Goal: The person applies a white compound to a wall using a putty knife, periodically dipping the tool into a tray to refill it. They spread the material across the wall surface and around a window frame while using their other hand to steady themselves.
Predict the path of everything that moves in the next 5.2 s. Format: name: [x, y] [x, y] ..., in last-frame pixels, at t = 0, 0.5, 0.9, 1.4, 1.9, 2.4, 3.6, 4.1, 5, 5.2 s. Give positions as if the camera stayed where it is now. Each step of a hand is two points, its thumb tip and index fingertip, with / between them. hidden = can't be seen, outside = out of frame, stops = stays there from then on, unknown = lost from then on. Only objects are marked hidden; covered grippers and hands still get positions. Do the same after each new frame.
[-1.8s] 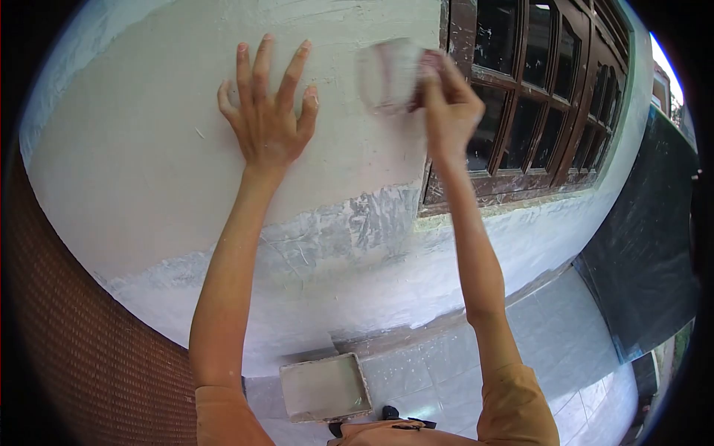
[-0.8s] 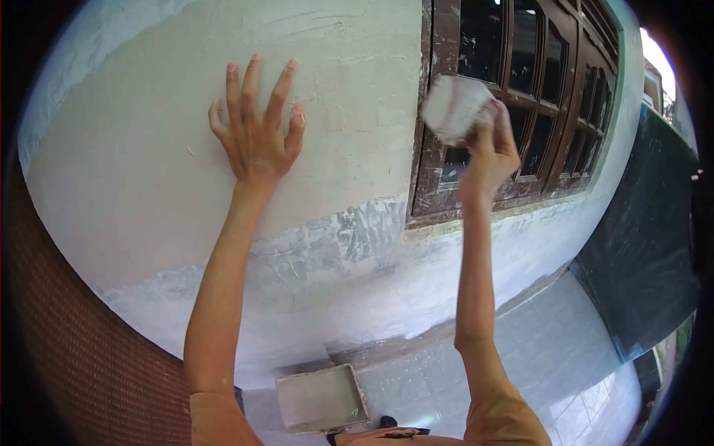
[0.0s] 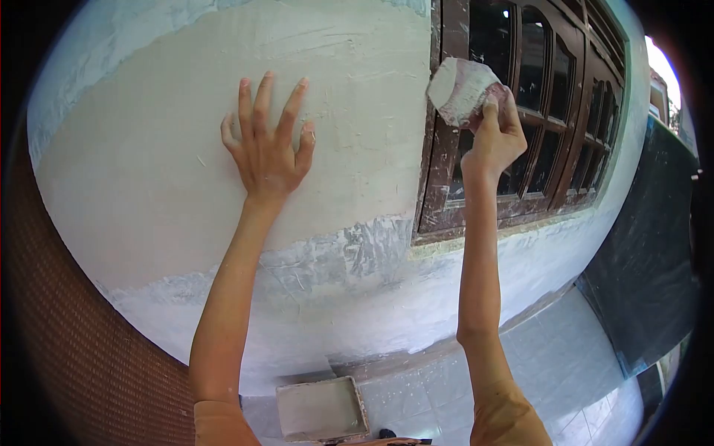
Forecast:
red plastic putty scraper: [464, 94] [445, 77] [458, 81] [401, 112] [383, 136] [371, 127] [310, 413] [291, 431] stops
right hand: [484, 94]/[494, 81] [471, 82]/[482, 66] [490, 90]/[496, 78] [438, 115]/[444, 95] [411, 134]/[420, 114] [396, 123]/[406, 101] [313, 417]/[322, 407] [296, 431]/[293, 426] stops

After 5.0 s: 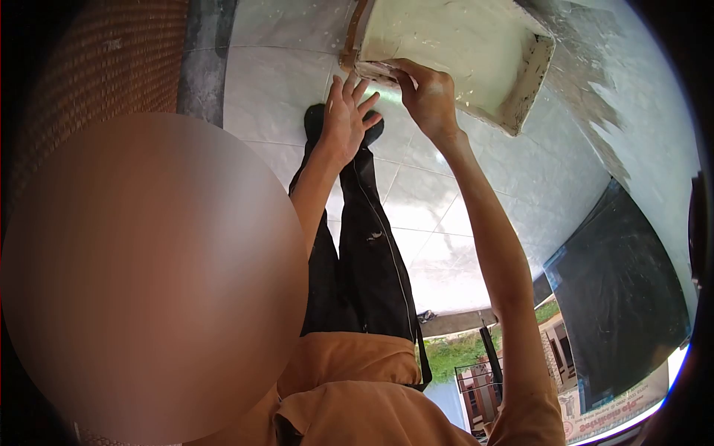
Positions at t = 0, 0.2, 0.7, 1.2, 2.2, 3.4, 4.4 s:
red plastic putty scraper: [379, 70] [386, 63] [408, 52] [520, 53] hidden hidden hidden
left hand: [335, 74]/[356, 72] [335, 75]/[357, 73] [331, 74]/[335, 75] [321, 72]/[330, 64] unknown
right hand: [399, 70]/[389, 60] [404, 63]/[393, 51] [426, 50]/[420, 35] [528, 75]/[534, 49] unknown

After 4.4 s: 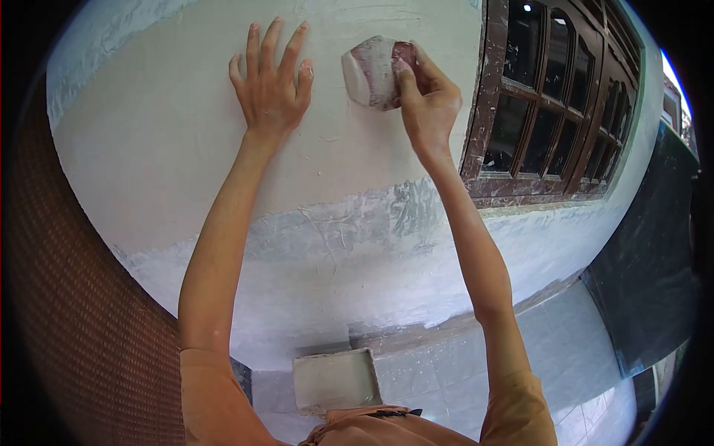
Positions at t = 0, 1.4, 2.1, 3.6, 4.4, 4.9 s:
red plastic putty scraper: [379, 74] [389, 93] [391, 63] [426, 89] [453, 100] [466, 95]
left hand: [305, 62]/[307, 26] [308, 66]/[310, 29] [300, 75]/[297, 38] [284, 110]/[276, 71] [289, 112]/[277, 74] [294, 105]/[283, 68]
right hand: [408, 66]/[416, 50] [415, 88]/[425, 70] [418, 59]/[424, 45] [448, 90]/[456, 74] [474, 102]/[486, 88] [486, 99]/[498, 88]

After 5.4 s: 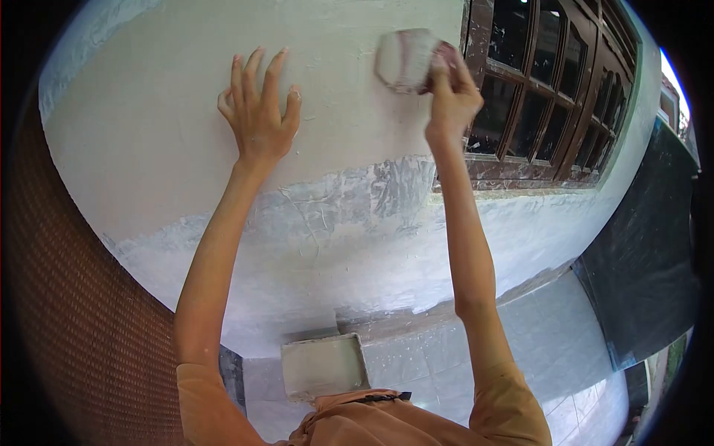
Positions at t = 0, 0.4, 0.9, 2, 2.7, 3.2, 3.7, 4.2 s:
red plastic putty scraper: [413, 61] [405, 47] [423, 39] [405, 57] [453, 74] [479, 84] [459, 87] [388, 49]
right hand: [438, 63]/[449, 50] [433, 48]/[442, 35] [446, 42]/[460, 31] [428, 54]/[442, 42] [475, 82]/[484, 69] [497, 95]/[507, 84] [480, 95]/[491, 84] [415, 45]/[423, 33]

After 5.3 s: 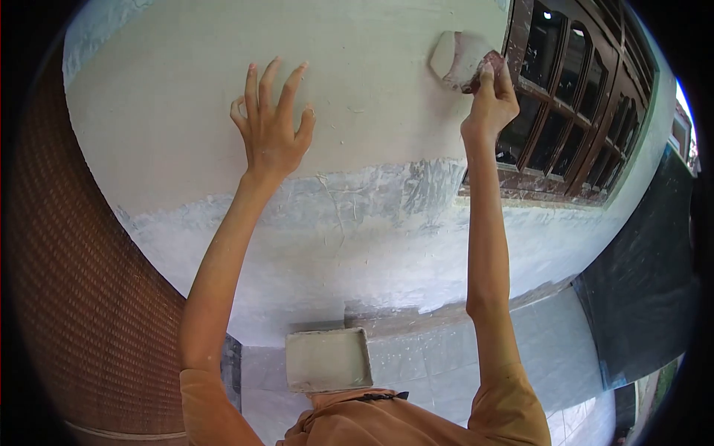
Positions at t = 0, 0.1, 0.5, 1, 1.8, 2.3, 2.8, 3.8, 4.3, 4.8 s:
red plastic putty scraper: [464, 62] [426, 63] [414, 68] [444, 133] [321, 373] [295, 382] [291, 388] [311, 357] [312, 281] [405, 149]
right hand: [487, 65]/[496, 56] [450, 62]/[457, 49] [438, 69]/[448, 55] [461, 140]/[471, 130] [326, 369]/[328, 365] [300, 382]/[296, 378] [298, 385]/[293, 382] [317, 359]/[317, 350] [318, 298]/[327, 281] [414, 175]/[415, 160]

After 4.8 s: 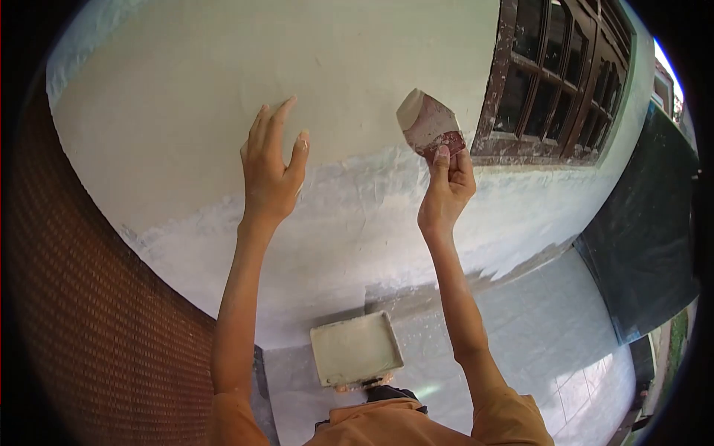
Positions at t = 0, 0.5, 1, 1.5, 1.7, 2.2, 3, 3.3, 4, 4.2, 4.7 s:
red plastic putty scraper: [430, 125] [371, 60] [374, 112] [436, 49] [379, 43] [403, 53] [424, 70] [400, 71] [396, 40] [430, 39] [407, 29]
left hand: [304, 134]/[292, 101] [313, 110]/[304, 72] [300, 102]/[295, 64] [297, 96]/[290, 59] unknown
right hand: [442, 148]/[440, 134] [370, 96]/[354, 71] [386, 142]/[365, 121] [455, 46]/[465, 37] [406, 39]/[412, 26] [422, 52]/[428, 39] [441, 71]/[451, 58] [421, 73]/[430, 58] [422, 43]/[431, 27] [449, 41]/[459, 31] [429, 30]/[437, 18]

